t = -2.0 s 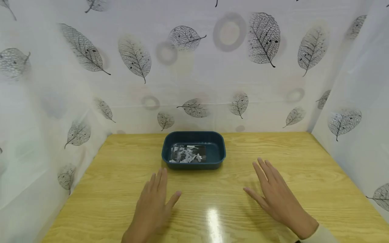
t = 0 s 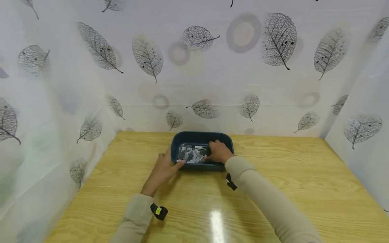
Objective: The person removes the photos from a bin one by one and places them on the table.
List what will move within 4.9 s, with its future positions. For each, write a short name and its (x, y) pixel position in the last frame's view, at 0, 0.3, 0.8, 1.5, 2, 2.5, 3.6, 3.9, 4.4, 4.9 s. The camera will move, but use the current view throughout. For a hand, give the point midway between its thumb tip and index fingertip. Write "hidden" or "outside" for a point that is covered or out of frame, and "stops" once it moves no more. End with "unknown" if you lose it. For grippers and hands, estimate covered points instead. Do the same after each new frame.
black-and-white group photo: (196, 154) (197, 154) (198, 154) (199, 153) (200, 152) (204, 146) (251, 142) (258, 145) (254, 155) (252, 157)
right hand: (205, 155) (206, 156) (207, 154) (210, 149) (211, 143) (215, 136) (263, 132) (268, 136) (264, 145) (262, 149)

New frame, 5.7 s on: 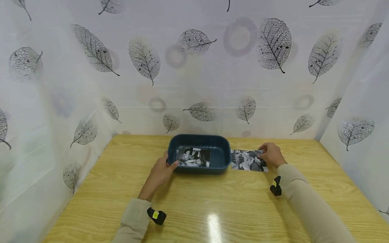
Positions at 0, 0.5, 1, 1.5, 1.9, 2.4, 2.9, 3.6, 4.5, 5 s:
right hand: (258, 154) (258, 154) (260, 149) (251, 134) (237, 129) (218, 132) (208, 146) (204, 158) (206, 155) (207, 154)

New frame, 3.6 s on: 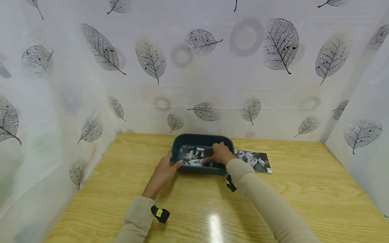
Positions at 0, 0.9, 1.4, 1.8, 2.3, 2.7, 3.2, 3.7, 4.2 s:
black-and-white photo of seated people: (198, 157) (199, 155) (199, 156) (199, 155) (199, 153) (201, 150) (212, 144) (237, 140) (266, 146)
right hand: (208, 158) (209, 154) (211, 154) (213, 150) (213, 145) (215, 141) (226, 135) (251, 131) (280, 136)

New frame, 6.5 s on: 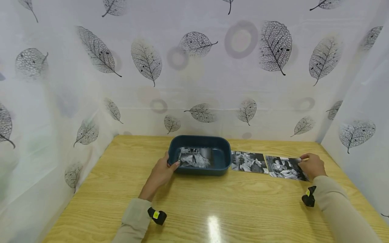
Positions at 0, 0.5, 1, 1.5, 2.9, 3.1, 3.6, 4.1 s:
right hand: (302, 162) (302, 162) (300, 156) (273, 138) (211, 154) (210, 155) (205, 156) (207, 154)

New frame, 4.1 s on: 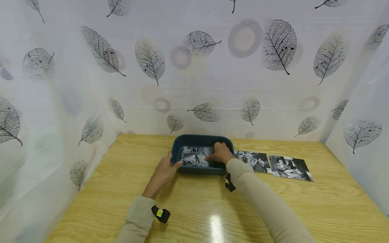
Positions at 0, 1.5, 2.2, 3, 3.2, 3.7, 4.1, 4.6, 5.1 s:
black-and-white photo of a gown: (198, 157) (201, 152) (211, 147) (220, 152) (221, 158) (221, 175) (221, 188) (219, 190) (219, 192)
right hand: (210, 154) (215, 145) (224, 140) (238, 146) (238, 151) (239, 168) (238, 181) (236, 185) (236, 187)

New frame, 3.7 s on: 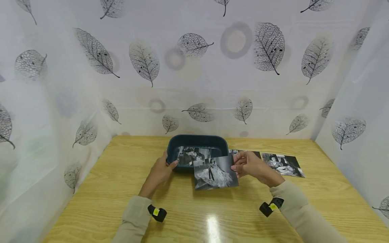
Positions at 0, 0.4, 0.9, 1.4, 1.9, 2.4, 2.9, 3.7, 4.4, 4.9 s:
black-and-white photo of a gown: (216, 173) (216, 186) (214, 189) stops
right hand: (233, 166) (232, 179) (230, 183) (231, 185) (230, 185) (231, 169) (219, 150) (205, 156) (206, 154) (207, 152)

